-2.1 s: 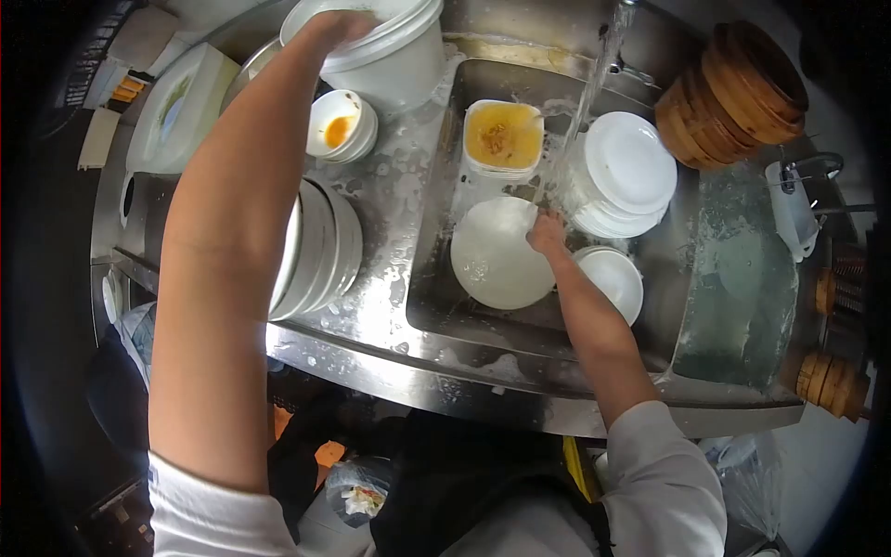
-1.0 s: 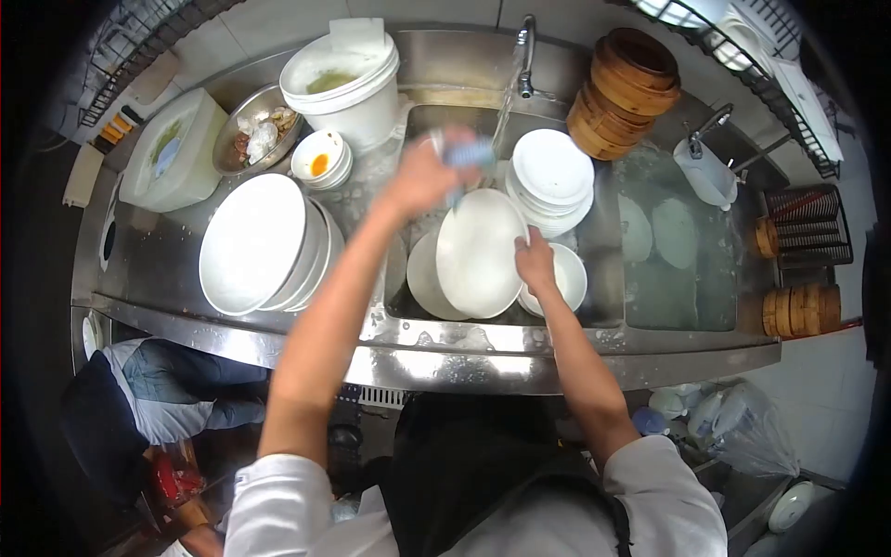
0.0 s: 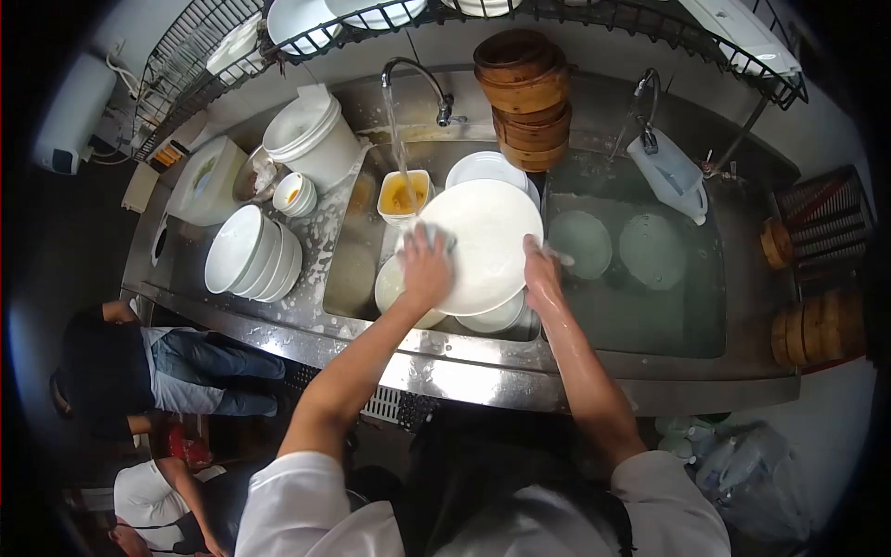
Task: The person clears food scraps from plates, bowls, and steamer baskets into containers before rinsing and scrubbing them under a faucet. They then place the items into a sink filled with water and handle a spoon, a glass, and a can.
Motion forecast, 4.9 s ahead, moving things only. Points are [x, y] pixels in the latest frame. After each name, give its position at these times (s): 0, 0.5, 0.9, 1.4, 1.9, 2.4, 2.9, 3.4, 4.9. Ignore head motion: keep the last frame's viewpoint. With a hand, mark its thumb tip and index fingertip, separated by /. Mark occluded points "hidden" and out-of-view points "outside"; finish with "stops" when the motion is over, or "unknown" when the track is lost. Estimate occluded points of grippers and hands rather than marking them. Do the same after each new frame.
blue and green sponge: [434, 238] [514, 285] [527, 281] [546, 276] [425, 293] [400, 307] [275, 115] [313, 121] [515, 242]
large white plate: [477, 246] [522, 205] [577, 246] [635, 305] [639, 313] [652, 291] hidden hidden [636, 299]
large white plate: [404, 290] [404, 290] [404, 290] [404, 290] [404, 290] [404, 290] [404, 290] [423, 293] [483, 254]
left hand: [452, 262]/[446, 236] [496, 252]/[501, 255] [555, 249]/[570, 248] [538, 253]/[556, 262] [411, 276]/[431, 274] [385, 290]/[405, 291] [280, 114]/[274, 109] [317, 130]/[318, 132] [498, 254]/[499, 227]
right hand: [526, 237]/[521, 245] [547, 251]/[555, 244] [595, 274]/[587, 267] [669, 317]/[664, 319] [663, 309]/[665, 311] [648, 308]/[651, 312] [629, 251]/[617, 251] [433, 265]/[447, 257] [544, 258]/[542, 260]

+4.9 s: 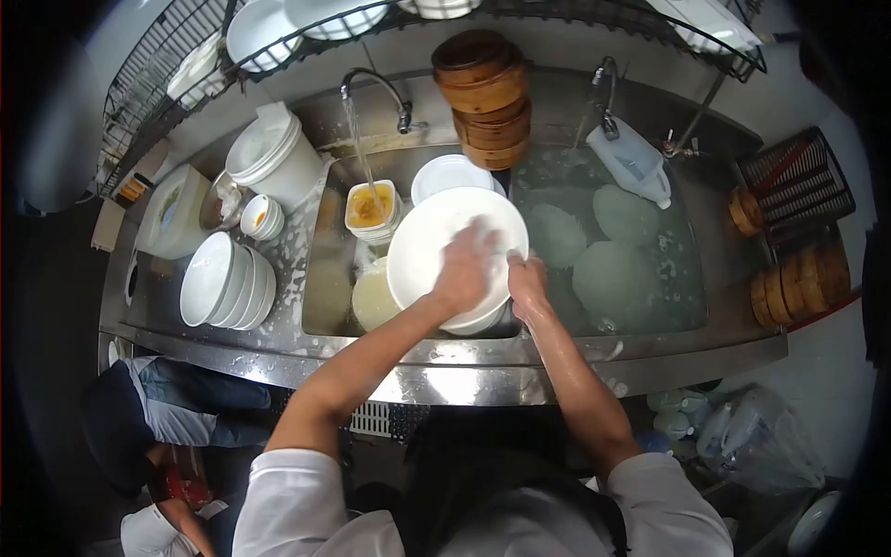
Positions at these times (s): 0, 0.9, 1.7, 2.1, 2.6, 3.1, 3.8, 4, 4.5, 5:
blue and green sponge: [487, 241] [589, 268] [326, 308] [303, 313] [289, 317] [387, 276] [411, 209] [428, 217] [476, 240] [526, 267]
large white plate: [457, 256] [605, 239] [602, 268] hidden hidden hidden hidden hidden hidden hidden
large white plate: [379, 297] [379, 297] [379, 297] [379, 297] [380, 297] [387, 254] [432, 286] [511, 242] [578, 256] [615, 256]
left hand: [472, 254]/[471, 228] [589, 248]/[598, 253] [320, 298]/[337, 295] [296, 306]/[311, 300] [281, 310]/[294, 303] [396, 287]/[393, 265] [447, 232]/[435, 217] [453, 231]/[451, 234] [558, 240]/[570, 239] [514, 248]/[528, 253]
right hand: [518, 253]/[516, 255] [599, 280]/[590, 274] [597, 274]/[588, 274] [403, 256]/[410, 254] [399, 279]/[405, 278] [437, 255]/[451, 246] [503, 255]/[497, 256] [558, 255]/[559, 251] [589, 281]/[577, 278] [639, 295]/[632, 295]

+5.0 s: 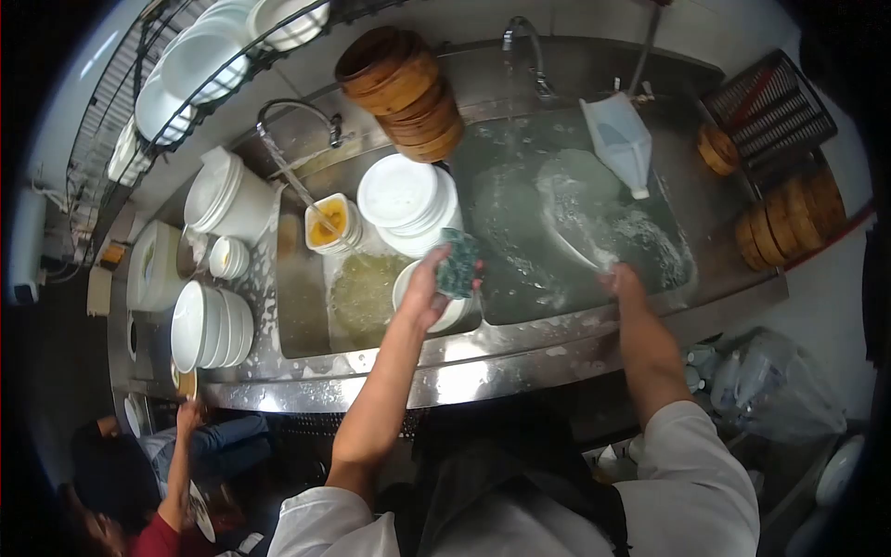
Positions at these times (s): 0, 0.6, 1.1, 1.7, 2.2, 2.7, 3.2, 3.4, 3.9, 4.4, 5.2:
blue and green sponge: [457, 263] [208, 190] hidden hidden hidden hidden hidden hidden [210, 199] stops
short stack of white bowls: hidden [512, 211] [512, 211] [512, 211] [512, 211] [512, 211] [512, 211] hidden hidden hidden [543, 209]
left hand: [445, 245]/[465, 245] [190, 186]/[200, 187] [519, 242]/[517, 250] unknown

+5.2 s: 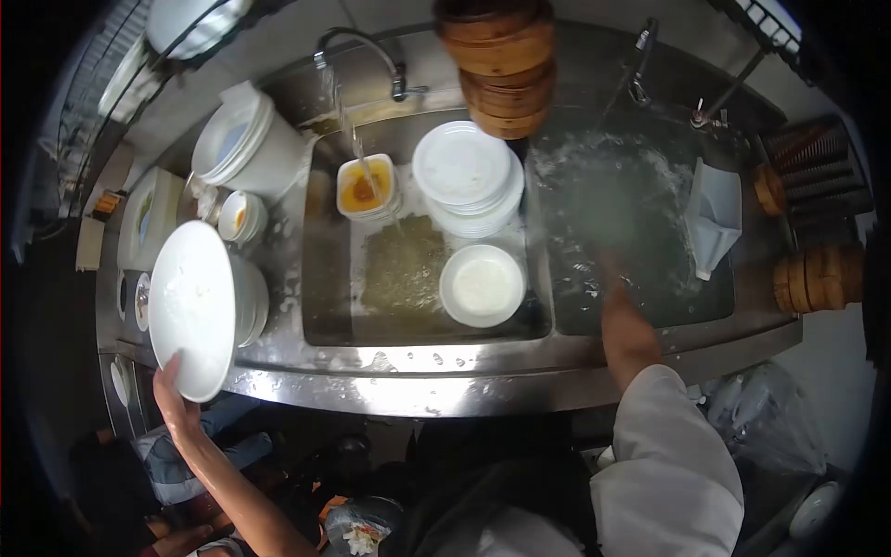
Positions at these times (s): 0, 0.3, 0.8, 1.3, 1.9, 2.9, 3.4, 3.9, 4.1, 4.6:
large white deep plate: [192, 309] [361, 283] [562, 231] [592, 226] [611, 254] hidden hidden hidden hidden hidden
stack of white bowls: [246, 299] [246, 299] [246, 299] [246, 299] [246, 299] [246, 299] [246, 299] [246, 299] [223, 299] [254, 306]
short stack of white bowls: [601, 209] [598, 203] hidden hidden [601, 161] hidden hidden hidden hidden hidden
left hand: [176, 355]/[182, 345] [319, 325]/[316, 317] [511, 245]/[502, 243] [550, 239]/[542, 235] [573, 248]/[562, 253] [562, 227]/[556, 228] [585, 224]/[581, 221] [168, 317]/[176, 315] [180, 315]/[200, 303] [223, 338]/[238, 320]
right hand: [599, 242]/[599, 242] [590, 238]/[585, 236] [591, 228]/[593, 225] [590, 216]/[581, 213] [605, 187]/[593, 186] [615, 226]/[613, 220] [618, 234]/[612, 231] [437, 170]/[428, 172] [258, 239]/[269, 244] [269, 252]/[269, 263]

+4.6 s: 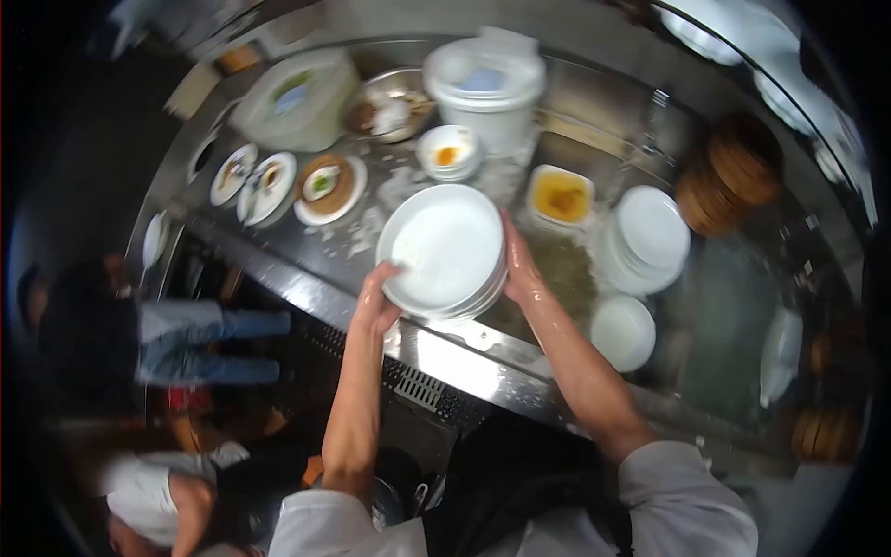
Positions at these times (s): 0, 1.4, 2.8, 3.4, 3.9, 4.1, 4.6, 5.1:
stack of white bowls: [443, 252] [721, 300] [740, 283] hidden hidden hidden hidden hidden
metal fork and spoon: [259, 188] [259, 188] [259, 188] [259, 188] [259, 188] [259, 188] [246, 177] [228, 199]
left hand: [400, 267]/[412, 256] [705, 296]/[695, 290] [720, 331]/[718, 325] [515, 365]/[519, 352] [424, 313]/[435, 301] [315, 261]/[320, 256] [262, 185]/[249, 190] [233, 197]/[234, 201]
right hand: [505, 211]/[480, 218] [716, 321]/[715, 314] [722, 309]/[719, 304] [715, 271]/[711, 265] [611, 186]/[606, 185] [596, 200]/[593, 200] [346, 147]/[351, 148] [251, 162]/[255, 161]

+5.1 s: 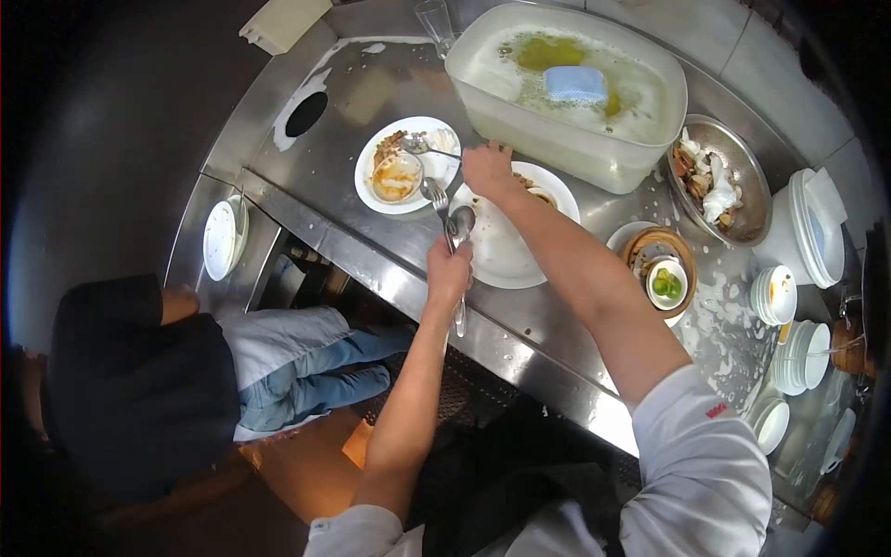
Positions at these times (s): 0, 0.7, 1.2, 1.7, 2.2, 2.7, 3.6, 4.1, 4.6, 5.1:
metal fork and spoon: [452, 237] [440, 176] [439, 166] [745, 385] [756, 388] [759, 396] [764, 411] [747, 214] hidden hidden
metal spoon: [434, 149] [572, 247] [713, 382] [754, 401] [757, 388] [760, 397] [766, 412] [750, 218] hidden hidden
small dish of brown sauce: [540, 201] [540, 201] [540, 201] [540, 201] [540, 201] [540, 201] [540, 201] [547, 213] [653, 248] [647, 241]
left hand: [471, 239]/[469, 245] [455, 197]/[442, 205] [454, 179]/[439, 184] [729, 406]/[713, 400] [764, 434]/[771, 420] [700, 425]/[708, 413] [585, 278]/[582, 246] [554, 234]/[543, 187] [650, 273]/[653, 219] [639, 264]/[648, 217]
right hand: [472, 161]/[473, 158] [611, 304]/[601, 309] [688, 390]/[685, 382] [749, 406]/[735, 384] [770, 365]/[766, 369] [720, 372]/[721, 366] [764, 404]/[764, 407] [747, 225]/[728, 223] [721, 118]/[710, 120] [678, 287]/[674, 270]

